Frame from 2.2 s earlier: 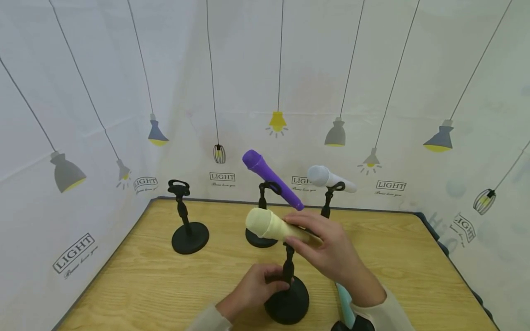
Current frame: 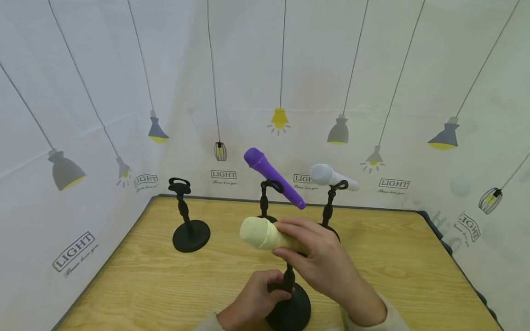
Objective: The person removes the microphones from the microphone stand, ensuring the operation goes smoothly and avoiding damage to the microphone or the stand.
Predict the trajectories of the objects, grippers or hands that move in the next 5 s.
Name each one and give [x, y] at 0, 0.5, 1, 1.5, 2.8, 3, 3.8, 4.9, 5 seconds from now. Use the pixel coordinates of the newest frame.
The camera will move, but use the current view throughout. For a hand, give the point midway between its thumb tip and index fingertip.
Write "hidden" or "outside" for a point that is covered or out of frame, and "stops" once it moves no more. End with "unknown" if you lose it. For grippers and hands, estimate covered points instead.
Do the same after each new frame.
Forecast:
pale yellow microphone: [280, 240] [272, 237] [264, 233] [256, 230] [237, 224] [235, 223] [209, 223] [274, 220] [280, 219]
right hand: [275, 236] [267, 234] [259, 231] [252, 227] [233, 223] [231, 222] [209, 221] [267, 218] [274, 217]

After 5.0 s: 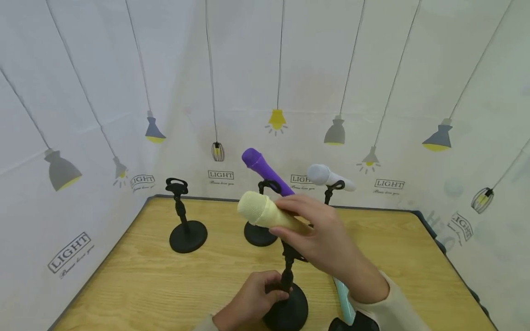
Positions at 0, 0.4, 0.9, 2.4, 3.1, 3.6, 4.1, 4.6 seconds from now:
pale yellow microphone: [278, 219] [307, 220] [324, 234] [364, 287] [366, 296] stops
right hand: [272, 217] [300, 219] [316, 226] [357, 259] [359, 273] [359, 275] [369, 267] [346, 257]

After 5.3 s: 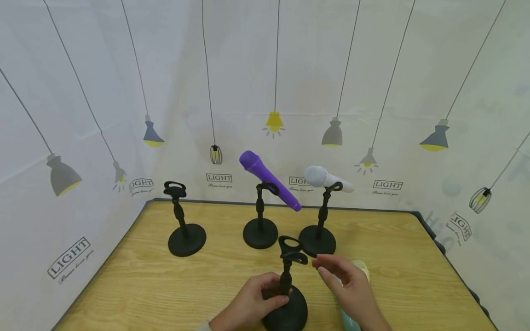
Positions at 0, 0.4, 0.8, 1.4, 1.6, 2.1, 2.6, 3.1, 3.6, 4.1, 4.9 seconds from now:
right hand: [315, 257] [300, 260] [290, 265] [283, 269] [282, 269] [282, 269] [276, 268] [278, 269] [286, 269] [280, 270] [282, 270]

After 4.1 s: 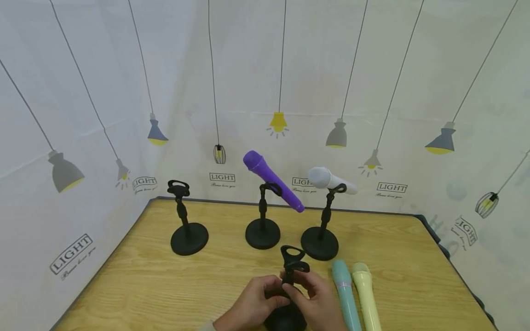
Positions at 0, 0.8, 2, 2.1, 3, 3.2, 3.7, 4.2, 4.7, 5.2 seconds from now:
black microphone stand: [288, 290] [288, 290] [265, 276] [263, 273] [243, 250] [239, 244] [228, 233] [220, 225] [217, 221] [217, 220]
left hand: [290, 288] [291, 288] [269, 270] [268, 268] [248, 248] [245, 244] [235, 234] [227, 228] [224, 223] [223, 224]
right hand: [283, 271] [284, 271] [270, 254] [269, 253] [257, 248] [255, 249] [251, 249] stops

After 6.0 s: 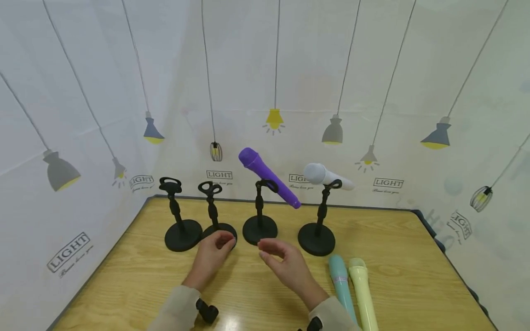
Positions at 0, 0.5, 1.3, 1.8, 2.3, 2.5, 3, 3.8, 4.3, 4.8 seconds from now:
purple microphone: [268, 177] [268, 177] [268, 177] [269, 178] [270, 178] [270, 180] [272, 187] [273, 205] [275, 215] [278, 224]
black microphone stand: [259, 212] [259, 212] [259, 212] [259, 212] [260, 213] [260, 215] [262, 223] [263, 242] [264, 254] [266, 264]
left hand: [237, 234] [252, 227] [259, 212] [262, 208] [262, 209] [262, 211] [264, 219] [266, 236] [267, 246] [269, 255]
right hand: [260, 243] [274, 230] [285, 206] [290, 194] [289, 196] [289, 197] [292, 205] [295, 221] [298, 231] [297, 232]

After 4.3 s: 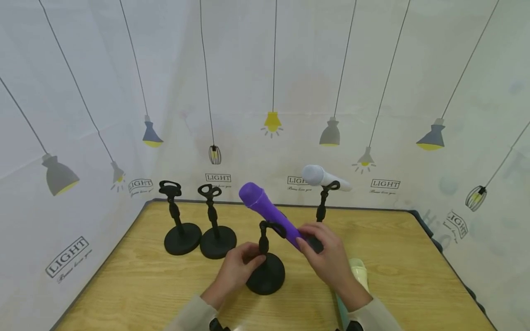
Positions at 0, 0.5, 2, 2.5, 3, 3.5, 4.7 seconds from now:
purple microphone: [274, 216] [277, 225] [287, 240] [289, 241] [289, 240] [287, 235] [263, 219]
black microphone stand: [264, 256] [266, 265] [278, 284] [281, 285] [281, 285] [286, 285] [288, 286]
left hand: [266, 248] [269, 257] [282, 276] [285, 277] [285, 277] [290, 278] [291, 279]
right hand: [297, 232] [296, 233] [281, 234] [284, 234] [282, 234] [281, 231] [256, 216]

